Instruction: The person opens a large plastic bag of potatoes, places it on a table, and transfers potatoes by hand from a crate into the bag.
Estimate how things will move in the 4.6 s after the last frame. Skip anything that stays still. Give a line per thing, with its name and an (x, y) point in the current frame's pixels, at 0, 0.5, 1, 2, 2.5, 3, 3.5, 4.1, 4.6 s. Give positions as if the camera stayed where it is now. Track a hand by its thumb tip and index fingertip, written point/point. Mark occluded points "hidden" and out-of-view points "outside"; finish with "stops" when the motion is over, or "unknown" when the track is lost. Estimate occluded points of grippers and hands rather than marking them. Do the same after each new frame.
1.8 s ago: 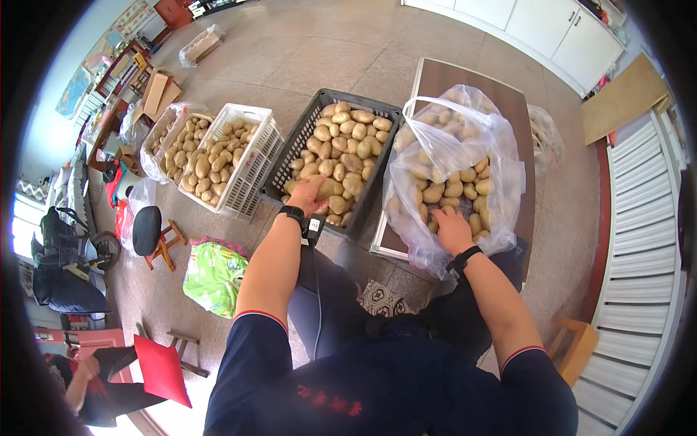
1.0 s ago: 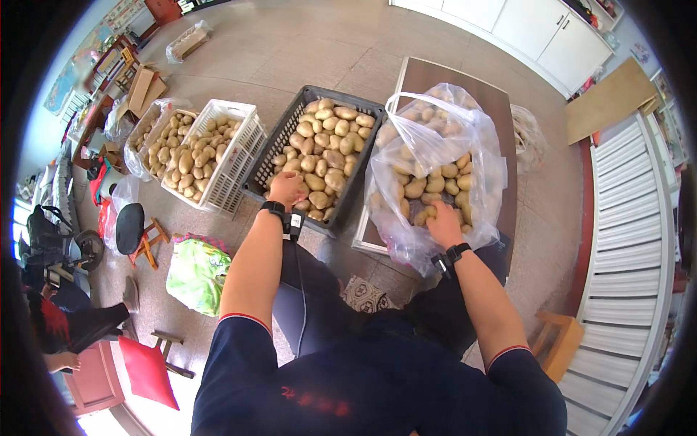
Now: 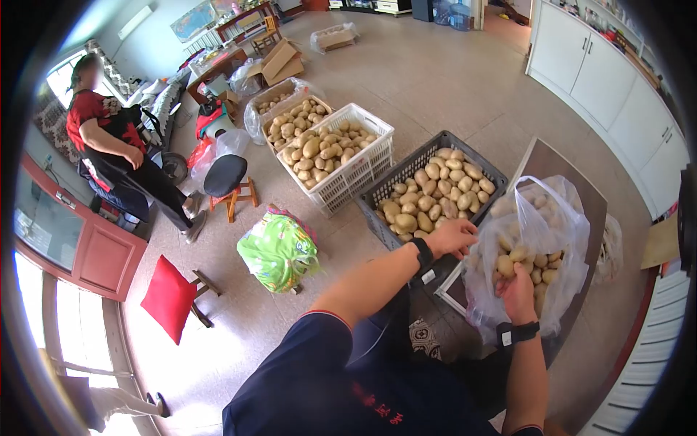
yellow-brown potato: (505, 266) (480, 257) (472, 239) (418, 219) hidden hidden hidden hidden hidden
left hand: (476, 237)/(475, 230) (487, 245)/(487, 248) (480, 228)/(478, 230) (422, 204)/(420, 212) (417, 208)/(417, 215) (411, 220)/(410, 221) (404, 225)/(398, 225) (416, 208)/(411, 209) (477, 228)/(474, 228)
right hand: (518, 262)/(507, 262) (489, 251)/(484, 254) (510, 263)/(510, 259) (508, 289)/(516, 277) (506, 293)/(510, 276) (503, 295)/(507, 282) (510, 292)/(517, 280) (514, 287)/(518, 276) (511, 269)/(502, 279)

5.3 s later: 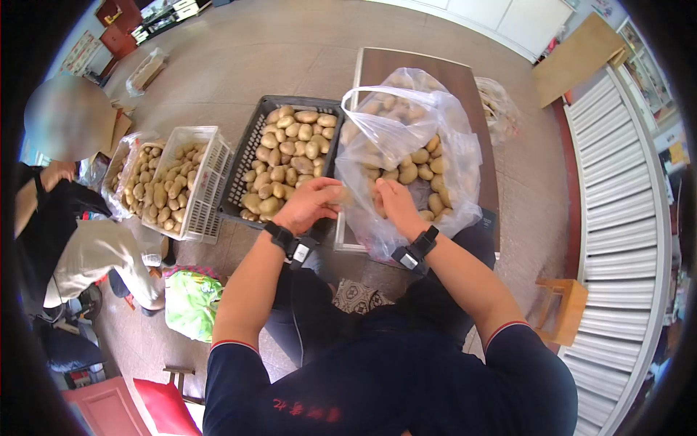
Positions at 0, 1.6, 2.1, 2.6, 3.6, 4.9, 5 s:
yellow-brown potato: (341, 197) (280, 193) hidden hidden hidden hidden hidden
yellow-brown potato: hidden (432, 194) (427, 201) (417, 196) (420, 193) (409, 191) (408, 196)
left hand: (338, 186)/(341, 183) (282, 199)/(271, 198) (271, 189)/(269, 182) (279, 199)/(275, 196) (275, 195)/(269, 198) (277, 188)/(279, 185) (277, 188)/(279, 184)
right hand: (379, 179)/(376, 191) (423, 208)/(438, 182) (417, 213)/(434, 190) (416, 208)/(425, 183) (425, 196)/(428, 190) (416, 187)/(412, 184) (417, 191)/(415, 188)

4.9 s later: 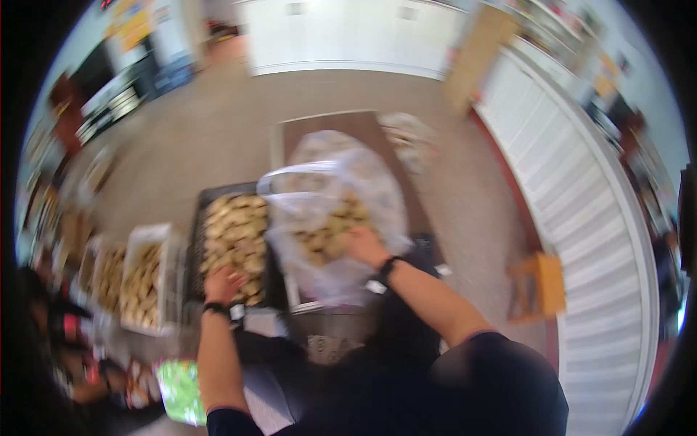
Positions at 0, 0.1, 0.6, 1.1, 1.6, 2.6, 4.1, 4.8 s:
left hand: (231, 267)/(232, 264) (231, 267)/(232, 263) (231, 261)/(231, 258) (230, 264)/(231, 262) (240, 261)/(240, 258) (283, 394)/(284, 391) (334, 414)/(336, 416) (325, 403)/(327, 407)
right hand: (346, 236)/(343, 235) (349, 240)/(348, 238) (355, 244)/(355, 238) (434, 288)/(434, 296) (393, 306)/(395, 313) (379, 295)/(382, 300) (429, 324)/(430, 327) (429, 326)/(429, 327)

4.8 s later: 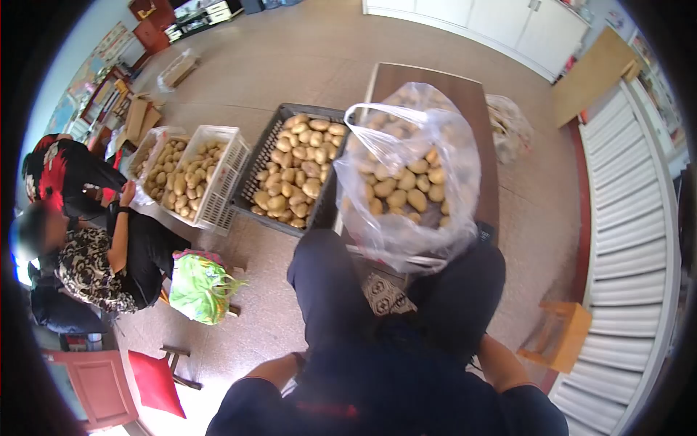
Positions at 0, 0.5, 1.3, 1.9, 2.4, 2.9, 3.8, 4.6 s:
yellow-brown potato: hidden hidden hidden (395, 219) (395, 219) (381, 218) (347, 194) (293, 182)
left hand: (320, 347)/(320, 351) (282, 245)/(285, 256) (370, 182)/(378, 185) (374, 201)/(379, 200) (368, 202)/(372, 201) (366, 201)/(368, 202) (344, 180)/(351, 180) (306, 181)/(300, 183)
right hand: (452, 320)/(451, 321) (474, 318)/(471, 316) (399, 226)/(403, 215) (391, 255)/(394, 253) (397, 224)/(398, 209) (391, 221)/(393, 203) (403, 224)/(406, 222) (396, 240)/(405, 224)

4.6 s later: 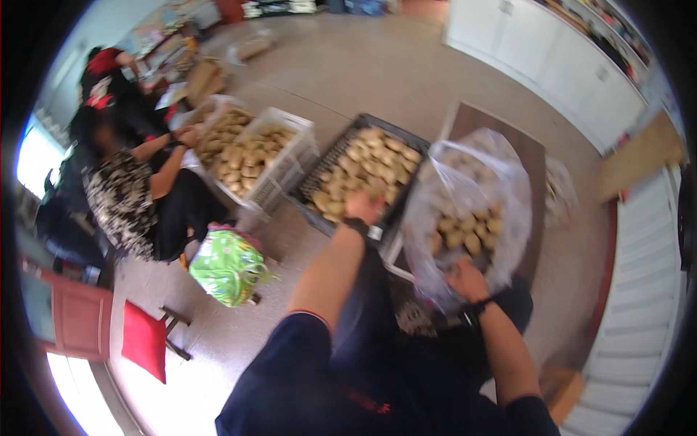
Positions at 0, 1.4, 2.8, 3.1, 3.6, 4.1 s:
yellow-brown potato: hidden (455, 246) (376, 193) (367, 194) hidden hidden
round pale potato: hidden hidden (470, 259) (480, 253) (454, 246) (431, 235)
left hand: (379, 198)/(372, 197) (446, 240)/(447, 231) (374, 190)/(374, 187) (363, 189)/(368, 186) (419, 203)/(421, 205) (432, 217)/(438, 225)
right hand: (447, 277)/(457, 263) (465, 239)/(456, 250) (464, 267)/(478, 255) (473, 257)/(481, 252) (462, 245)/(456, 249) (450, 233)/(442, 232)

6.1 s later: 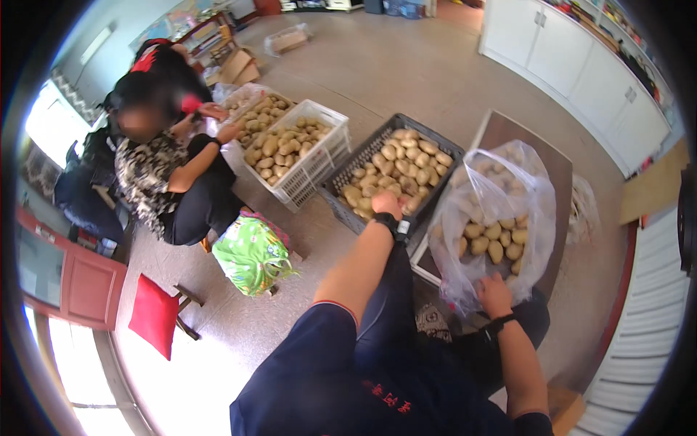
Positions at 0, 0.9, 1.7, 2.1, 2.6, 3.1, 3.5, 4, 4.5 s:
yellow-brown potato: hidden hidden (486, 288) (484, 287) (482, 289) (490, 278) (477, 255) (448, 219) (408, 196)
left hand: (403, 196)/(391, 200) (388, 181)/(392, 183) (468, 286)/(470, 282) (463, 283)/(461, 282) (463, 275)/(461, 273) (461, 262)/(458, 259) (471, 241)/(469, 250) (446, 202)/(452, 209) (406, 181)/(406, 185)
right hand: (480, 286)/(484, 283) (486, 285)/(494, 279) (481, 299)/(483, 301) (487, 287)/(490, 282) (476, 294)/(489, 282) (479, 282)/(488, 272) (470, 261)/(474, 247) (478, 263)/(478, 259) (467, 280)/(471, 271)

